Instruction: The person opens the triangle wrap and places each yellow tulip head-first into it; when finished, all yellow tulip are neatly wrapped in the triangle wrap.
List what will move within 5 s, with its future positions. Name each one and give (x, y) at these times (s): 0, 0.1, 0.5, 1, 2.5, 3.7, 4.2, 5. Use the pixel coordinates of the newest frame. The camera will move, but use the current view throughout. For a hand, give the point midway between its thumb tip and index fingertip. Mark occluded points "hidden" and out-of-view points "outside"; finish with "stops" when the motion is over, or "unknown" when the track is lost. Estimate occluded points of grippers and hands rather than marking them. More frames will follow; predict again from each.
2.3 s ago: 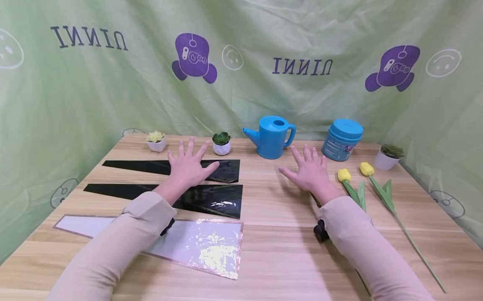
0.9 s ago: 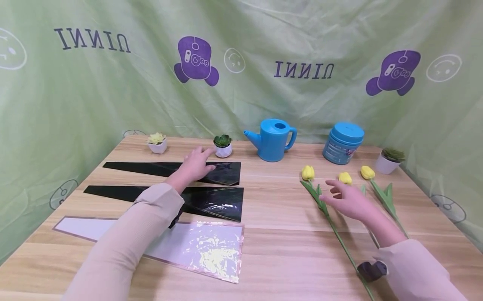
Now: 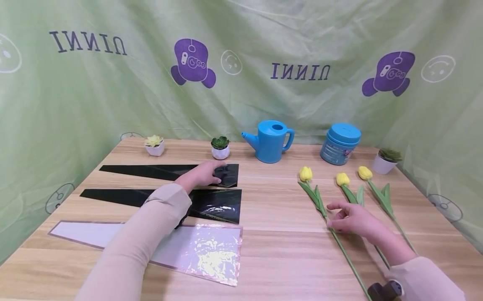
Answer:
yellow tulip: (327, 220) (327, 220) (325, 219) (321, 215) (319, 178) (291, 171) (274, 172) (270, 172)
left hand: (223, 173) (223, 173) (222, 175) (221, 175) (214, 179) stops
right hand: (329, 217) (328, 219) (325, 221) (324, 220) (322, 180) (288, 171) (271, 172) (267, 172)

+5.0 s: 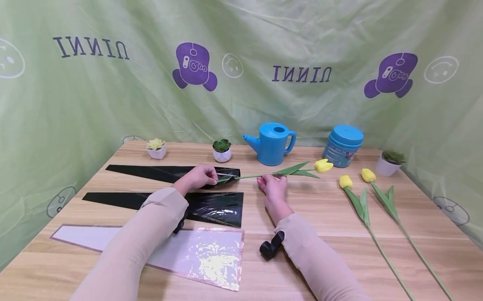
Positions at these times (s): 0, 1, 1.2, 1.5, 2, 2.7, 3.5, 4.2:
yellow tulip: (272, 175) (261, 174) (255, 173) (256, 174) (255, 185) (254, 185) (249, 181) (232, 178)
black triangular flower wrap: (177, 174) (181, 174) (185, 172) (187, 171) (183, 176) stops
right hand: (269, 175) (256, 174) (251, 175) (247, 179) (258, 174) (275, 184) (271, 178) (255, 177)

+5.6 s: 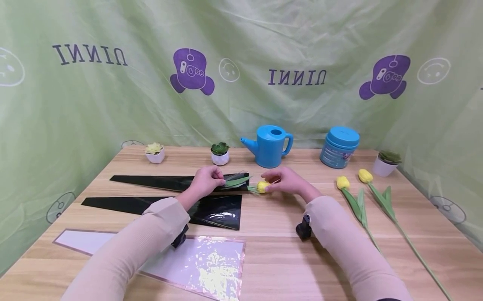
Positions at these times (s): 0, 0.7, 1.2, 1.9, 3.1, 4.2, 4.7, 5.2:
yellow tulip: (223, 184) (223, 183) (223, 182) (222, 181) (227, 182) (224, 178) (184, 178) (184, 178)
right hand: (263, 183) (266, 184) (259, 179) (256, 176) (243, 183) (236, 177) (283, 167) (345, 191)

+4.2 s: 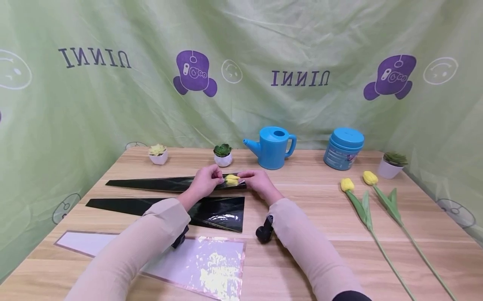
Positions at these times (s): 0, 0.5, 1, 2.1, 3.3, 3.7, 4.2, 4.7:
yellow tulip: (226, 180) (185, 180) stops
yellow tulip: (372, 232) (372, 232) (372, 232) (372, 232) (353, 230) (344, 225) (334, 213) (324, 186)
black triangular flower wrap: (194, 210) (194, 210) (194, 210) (171, 206) (167, 207) stops
left hand: (221, 180) (219, 183) (218, 186) (221, 214) (224, 212) (223, 211) stops
right hand: (239, 178) (287, 169) (349, 193) (373, 229) (364, 229) (363, 230) (355, 215) (345, 185)

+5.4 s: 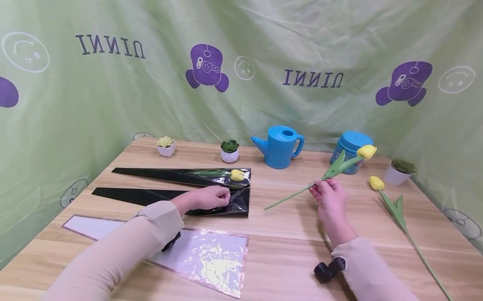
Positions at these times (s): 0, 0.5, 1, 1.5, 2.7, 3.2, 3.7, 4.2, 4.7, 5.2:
yellow tulip: (320, 181) (303, 179) (292, 184) (285, 190) (278, 193) (276, 197) (278, 197) (277, 197) stops
right hand: (319, 181) (304, 179) (291, 184) (284, 190) (271, 198) (269, 203) (284, 192) (293, 193) (296, 195) (299, 196)

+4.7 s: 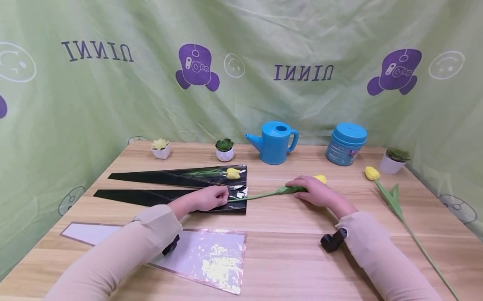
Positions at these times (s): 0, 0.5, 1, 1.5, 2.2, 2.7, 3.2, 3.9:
yellow tulip: (274, 193) (275, 197) (272, 198) (263, 211) (254, 212) (253, 211) (253, 211) (252, 207)
right hand: (291, 190) (295, 192) (291, 196) (282, 199) (271, 199) (281, 204) (284, 214) (282, 211)

